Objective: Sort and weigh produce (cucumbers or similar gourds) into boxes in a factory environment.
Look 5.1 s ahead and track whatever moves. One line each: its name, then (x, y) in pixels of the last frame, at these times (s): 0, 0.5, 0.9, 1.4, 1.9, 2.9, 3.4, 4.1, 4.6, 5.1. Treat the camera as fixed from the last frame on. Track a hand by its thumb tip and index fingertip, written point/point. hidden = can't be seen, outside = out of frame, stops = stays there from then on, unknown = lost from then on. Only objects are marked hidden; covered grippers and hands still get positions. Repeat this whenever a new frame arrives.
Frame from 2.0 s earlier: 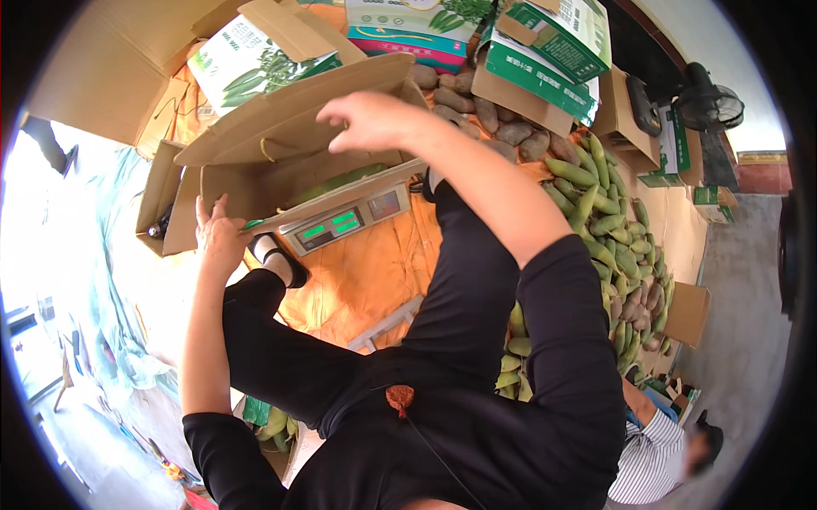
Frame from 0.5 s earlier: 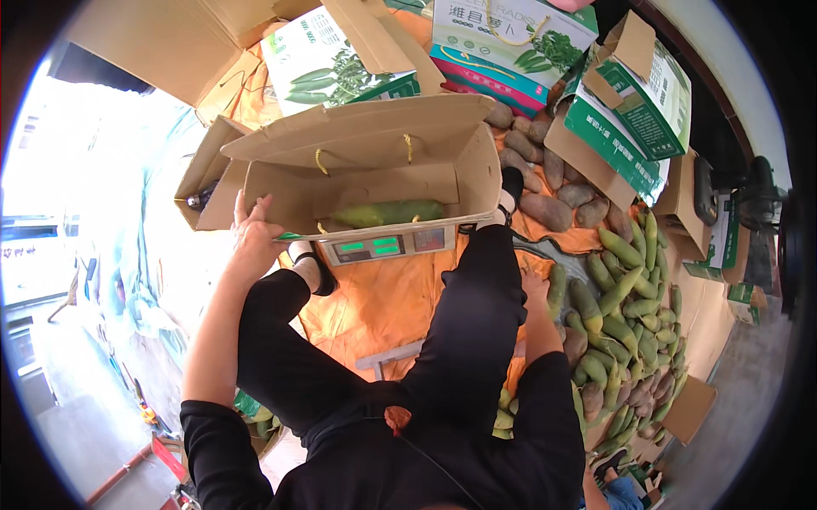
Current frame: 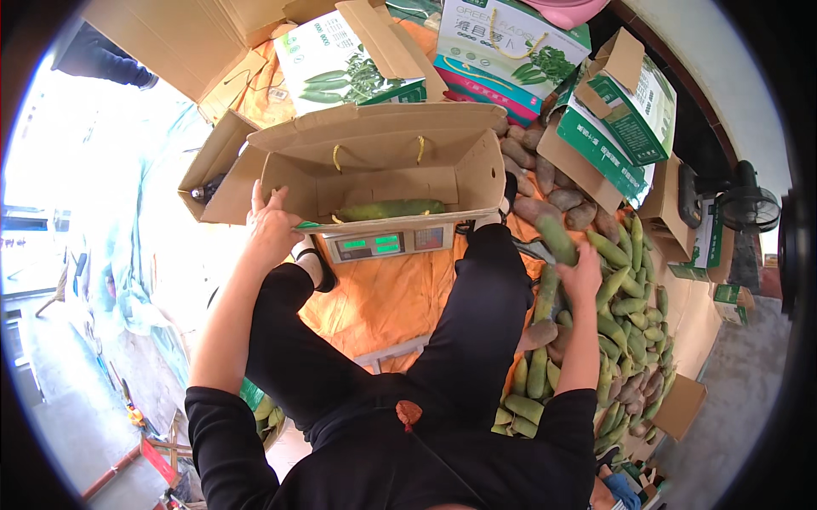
open cardboard box with yellow handles and tall flap: (380, 176) (364, 172) (379, 164) (373, 165) (394, 165) (374, 171) (375, 176) (367, 175) (381, 164) (374, 162)
thick green radish: (555, 238) (363, 157) (338, 194) hidden hidden hidden hidden hidden hidden hidden
curved light green radish: hidden hidden hidden hidden (531, 415) (528, 407) (564, 324) (419, 146) (374, 163) (374, 163)
left hand: (297, 241)/(301, 223) (295, 238)/(297, 226) (298, 237)/(299, 227) (289, 231)/(286, 224) (304, 230)/(296, 222) (295, 243)/(293, 230) (298, 243)/(297, 232) (302, 237)/(296, 228) (297, 233)/(284, 231) (288, 229)/(272, 230)
right hand: (562, 267)/(577, 247) (417, 173)/(407, 136) (361, 189)/(358, 178) (518, 189)/(521, 160) (544, 376)/(548, 375) (550, 409)/(552, 417) (571, 338)/(594, 334) (437, 183)/(437, 146) (523, 369)/(525, 367) (465, 385)/(479, 370)

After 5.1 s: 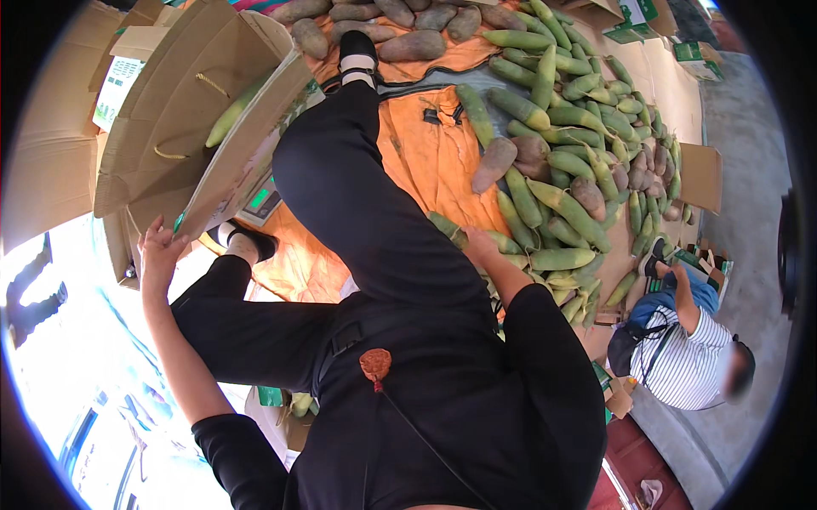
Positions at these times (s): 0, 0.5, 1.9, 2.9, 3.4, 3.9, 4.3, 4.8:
long green radish: hidden hidden hidden hidden hidden (439, 26) (212, 109) (235, 154)
left hand: (182, 239)/(173, 251) (181, 244)/(175, 249) (209, 230)/(203, 216) (204, 228)/(198, 220) (210, 224)/(201, 212) (212, 217)/(200, 209) (213, 220)/(198, 208) (215, 228)/(203, 217)
right hand: (460, 251)/(465, 229) (436, 239)/(437, 234) (228, 35)/(225, 33) (460, 156)/(463, 154) (475, 179)/(473, 172) (489, 39)/(510, 11) (211, 83)/(210, 56) (434, 108)/(433, 101)

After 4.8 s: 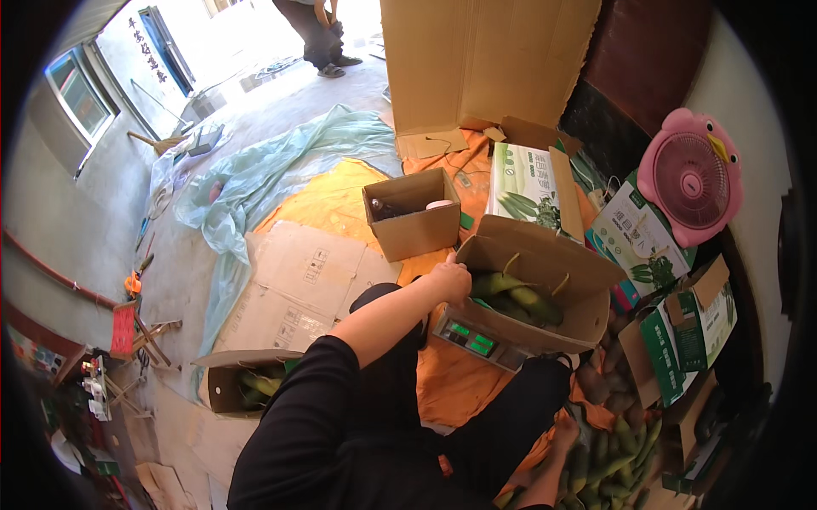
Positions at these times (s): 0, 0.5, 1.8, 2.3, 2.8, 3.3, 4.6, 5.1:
brown radish: hidden (529, 476) (523, 482) (599, 414) (575, 288) (559, 313) stops
left hand: (457, 310)/(459, 294) (448, 300)/(456, 282) (469, 286)/(459, 278) (470, 284)/(465, 275) (464, 287)/(463, 273) (459, 281)/(461, 266) (454, 272)/(456, 261) (454, 279)/(457, 266)
right hand: (559, 421)/(564, 417) (478, 465)/(482, 462) (532, 472)/(535, 487) (589, 415)/(614, 412) (570, 316)/(598, 278) (620, 345)/(632, 331) (541, 448)/(558, 456) (538, 448)/(551, 455)

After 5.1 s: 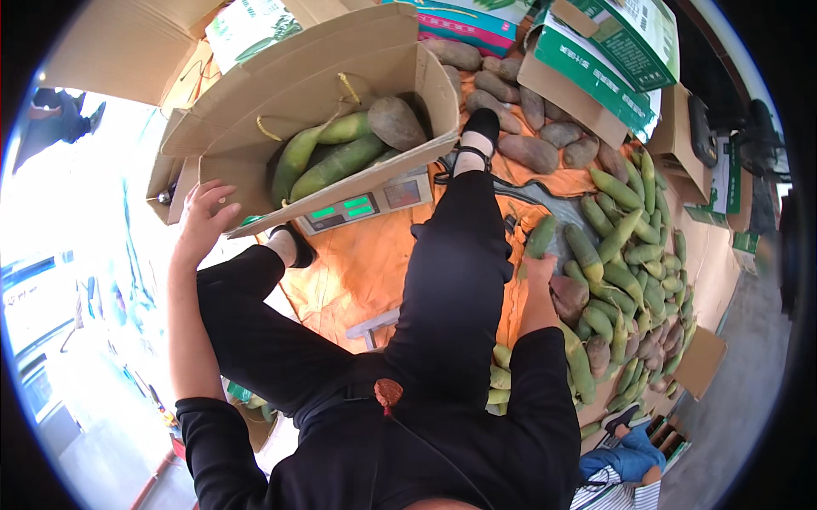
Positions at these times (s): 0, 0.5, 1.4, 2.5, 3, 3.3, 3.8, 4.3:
straight green radish with thin root: (539, 241) (546, 212) (309, 146) stops
left hand: (234, 210)/(231, 191) (238, 211)/(233, 191) (238, 206)/(234, 187) (223, 201)/(223, 183) (232, 202)/(228, 183) (236, 200)/(232, 182) (208, 175)/(200, 161) (219, 184)/(207, 172)
right hand: (523, 254)/(544, 252) (540, 235)/(551, 224) (355, 118)/(352, 75) (490, 331)/(493, 331) (535, 337)/(556, 338) (529, 338)/(551, 341) (532, 305)/(540, 299) (487, 79)/(488, 64)

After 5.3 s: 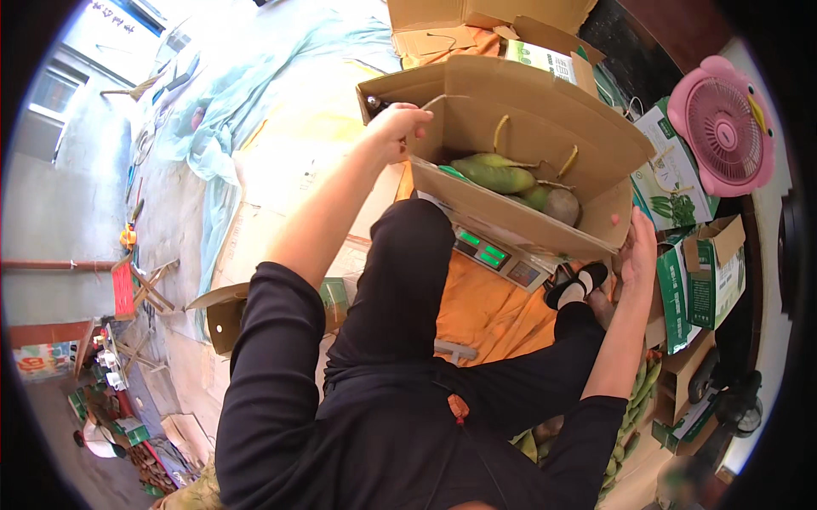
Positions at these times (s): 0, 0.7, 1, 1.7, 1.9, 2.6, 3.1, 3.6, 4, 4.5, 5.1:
open cardboard box with yellow handles and tall flap: (523, 166) (276, 203) (257, 261) (261, 257) (261, 257) (261, 257) (257, 264) (272, 291) (244, 277) stops
green and white cardboard produce box: (262, 312) (262, 312) (262, 312) (274, 326) (264, 323) (257, 361) (246, 364) stops
left hand: (430, 116)/(425, 117) (208, 216)/(209, 218) (206, 275)/(197, 274) (368, 298)/(364, 284) (347, 308)/(343, 295) (334, 395)/(328, 388) (322, 267)/(307, 262) (277, 355)/(273, 357) (279, 356)/(278, 354) (399, 264)/(401, 252) (470, 236)/(465, 222)
right hand: (638, 210)/(631, 206) (335, 179)/(355, 180) (306, 248)/(326, 233) (592, 229)/(590, 221) (590, 268)/(589, 263) (565, 266)/(562, 262) (553, 268)/(552, 264) (548, 269)/(546, 263) (536, 261)/(534, 257) (573, 254)/(573, 246) (692, 243)/(693, 243)

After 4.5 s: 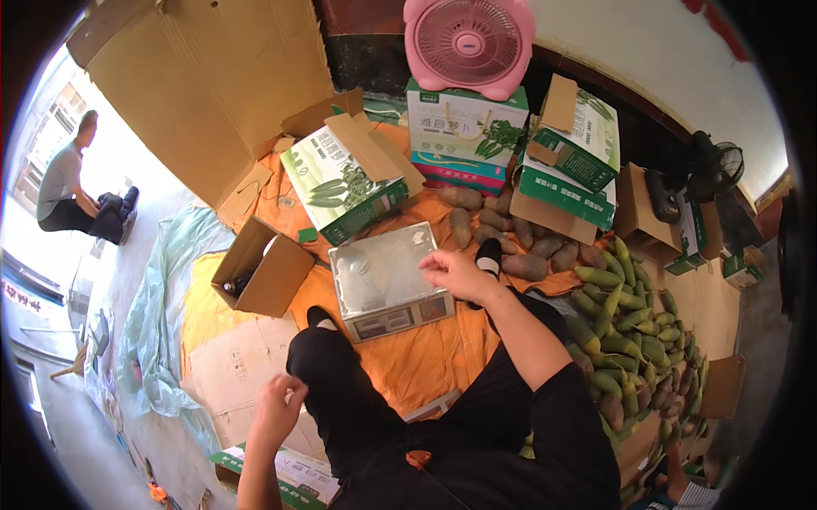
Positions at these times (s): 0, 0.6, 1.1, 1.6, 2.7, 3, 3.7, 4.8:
green printed carton with yellow handle: (577, 134) (577, 134) (582, 138) (595, 153) (335, 261) (374, 271) (386, 250) (382, 256)
left hand: (305, 393)/(301, 384) (343, 335)/(334, 327) (352, 332)/(343, 327) (349, 330)/(343, 326) (306, 305)/(274, 256) (325, 317)/(328, 293) (352, 295)/(349, 286) (330, 304)/(331, 279)
right hand: (424, 276)/(422, 269) (531, 150)/(533, 148) (571, 154)/(572, 157) (622, 169)/(624, 165) (434, 253)/(428, 242) (471, 251)/(462, 249) (530, 271)/(530, 261) (478, 356)/(479, 346)

